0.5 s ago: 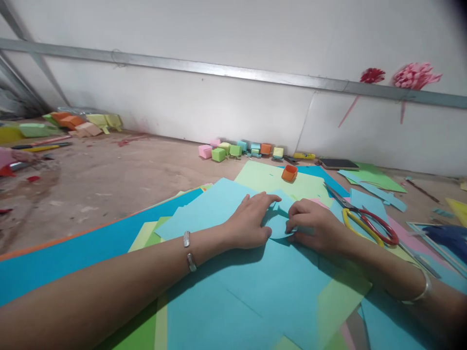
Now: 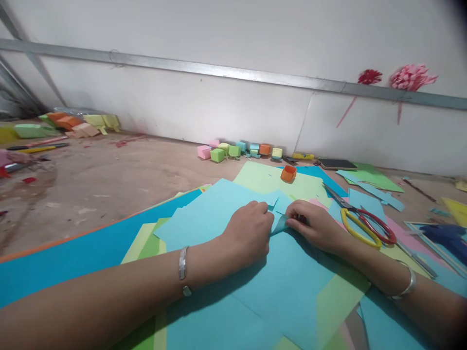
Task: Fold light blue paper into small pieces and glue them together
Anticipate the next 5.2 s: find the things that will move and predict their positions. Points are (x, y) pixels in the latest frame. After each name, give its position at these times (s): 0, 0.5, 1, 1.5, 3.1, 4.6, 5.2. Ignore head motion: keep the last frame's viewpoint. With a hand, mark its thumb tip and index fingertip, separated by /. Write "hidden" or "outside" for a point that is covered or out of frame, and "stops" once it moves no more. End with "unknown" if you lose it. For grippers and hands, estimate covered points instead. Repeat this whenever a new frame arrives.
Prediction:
left hand: (265, 228)/(265, 232) (273, 222)/(262, 234) (269, 226)/(265, 234) (270, 230)/(277, 228) (264, 236)/(260, 247) (263, 211)/(264, 216) (264, 208)/(263, 209)

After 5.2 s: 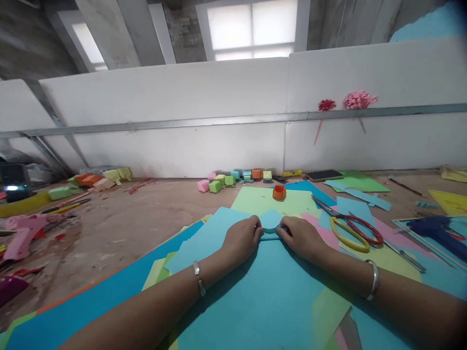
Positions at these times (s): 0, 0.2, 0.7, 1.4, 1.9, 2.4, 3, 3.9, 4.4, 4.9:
small folded light blue paper: (270, 229) (270, 229) (272, 229) (271, 229) (268, 225) (270, 221) (270, 218) (272, 226) (269, 219) (271, 220)
left hand: (259, 228)/(259, 229) (260, 229)/(258, 230) (265, 229)/(265, 232) (265, 229)/(266, 222) (264, 230)/(265, 210) (273, 231)/(267, 214) (270, 222)/(261, 206) (275, 226)/(269, 232) (267, 215)/(265, 226) (271, 222)/(268, 226)
right hand: (278, 228)/(280, 233) (278, 229)/(280, 232) (277, 226)/(280, 233) (278, 229)/(282, 228) (276, 228)/(275, 204) (275, 229)/(273, 229) (278, 220)/(276, 212) (276, 225)/(277, 227) (278, 216)/(278, 224) (275, 220)/(277, 228)

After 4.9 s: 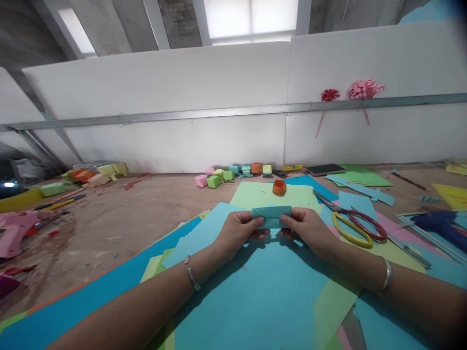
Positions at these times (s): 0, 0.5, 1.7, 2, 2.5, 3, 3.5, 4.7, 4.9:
small folded light blue paper: (271, 216) (271, 216) (262, 220) (262, 224) (262, 223) (271, 231) (278, 228) (277, 240) (275, 243)
left hand: (271, 218)/(268, 222) (269, 216)/(266, 218) (259, 205)/(269, 205) (259, 206)/(271, 207) (270, 225)/(279, 217) (273, 237)/(285, 225) (277, 230)/(288, 233) (274, 234)/(272, 244) (280, 241)/(276, 244)
right hand: (275, 216)/(278, 223) (278, 222)/(274, 218) (278, 226)/(271, 225) (265, 234)/(269, 239) (284, 220)/(280, 219) (280, 231)/(278, 236) (290, 220)/(292, 229) (278, 232)/(284, 243) (279, 234)/(284, 246)

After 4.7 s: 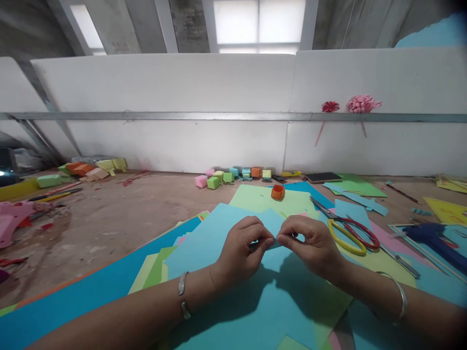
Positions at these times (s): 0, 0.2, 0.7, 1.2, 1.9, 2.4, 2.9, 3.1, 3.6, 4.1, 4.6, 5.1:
small folded light blue paper: (274, 243) (272, 246) (269, 239) (268, 263) (267, 218) (271, 225) (266, 222) (266, 222) (269, 226) (270, 227) (271, 229) (273, 235)
left hand: (272, 237)/(270, 247) (277, 244)/(274, 248) (272, 229)/(266, 238) (275, 231)/(268, 239) (253, 217)/(246, 215) (267, 229)/(270, 225) (261, 225)/(265, 224) (262, 225)/(266, 225) (262, 229)/(267, 231) (264, 231)/(268, 233) (264, 233)/(269, 234) (270, 239)/(270, 240)
right hand: (276, 236)/(281, 246) (277, 238)/(281, 250) (276, 230)/(280, 241) (269, 239)/(278, 254) (290, 220)/(277, 210) (280, 224)/(279, 223) (282, 221)/(285, 218) (281, 221)/(285, 220) (279, 221)/(285, 224) (280, 222)/(283, 217) (282, 219)/(284, 221) (279, 223)/(281, 229)

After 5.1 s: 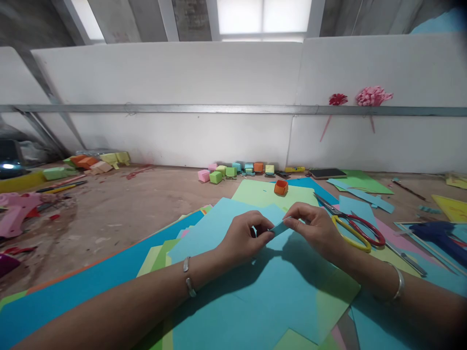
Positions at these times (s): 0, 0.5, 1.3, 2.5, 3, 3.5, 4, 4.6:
small folded light blue paper: (277, 229) (278, 244) (266, 241) (276, 254) (268, 229) (268, 226) (269, 223) (274, 226)
left hand: (273, 234)/(274, 234) (278, 238)/(277, 248) (278, 226)/(271, 234) (272, 219)/(263, 231) (259, 206)/(252, 216) (259, 207)/(254, 216) (263, 211)/(263, 219) (268, 221)/(269, 223)
right hand: (283, 218)/(285, 224) (277, 233)/(283, 242) (271, 234)/(277, 238) (269, 239)/(293, 250) (272, 230)/(290, 245) (272, 233)/(269, 220) (277, 226)/(274, 225) (282, 223)/(277, 229)

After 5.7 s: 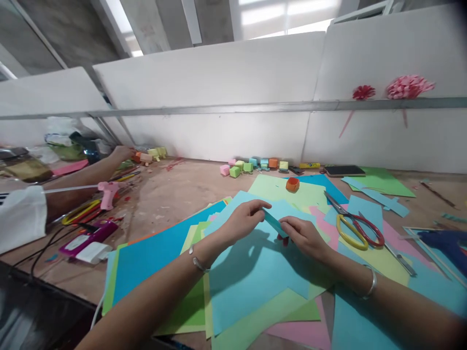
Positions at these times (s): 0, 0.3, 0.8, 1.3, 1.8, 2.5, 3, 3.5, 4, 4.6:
small folded light blue paper: (274, 224) (269, 234) (271, 241) (279, 239) (277, 244) (273, 236) (274, 235) (274, 234) (275, 233) (272, 236)
left hand: (262, 215)/(271, 209) (260, 229)/(265, 212) (272, 224)/(281, 220) (273, 231)/(275, 219) (269, 242)/(266, 244) (266, 247)/(265, 253) (267, 233)/(264, 242) (266, 233)/(263, 238) (265, 232)/(263, 223) (259, 234)/(267, 234)
right hand: (282, 223)/(278, 230) (278, 232)/(272, 223) (278, 232)/(277, 226) (286, 231)/(282, 217) (286, 238)/(284, 241) (285, 247)/(283, 251) (281, 234)/(284, 241) (281, 235)/(285, 238) (282, 236)/(285, 228) (283, 227)/(282, 235)

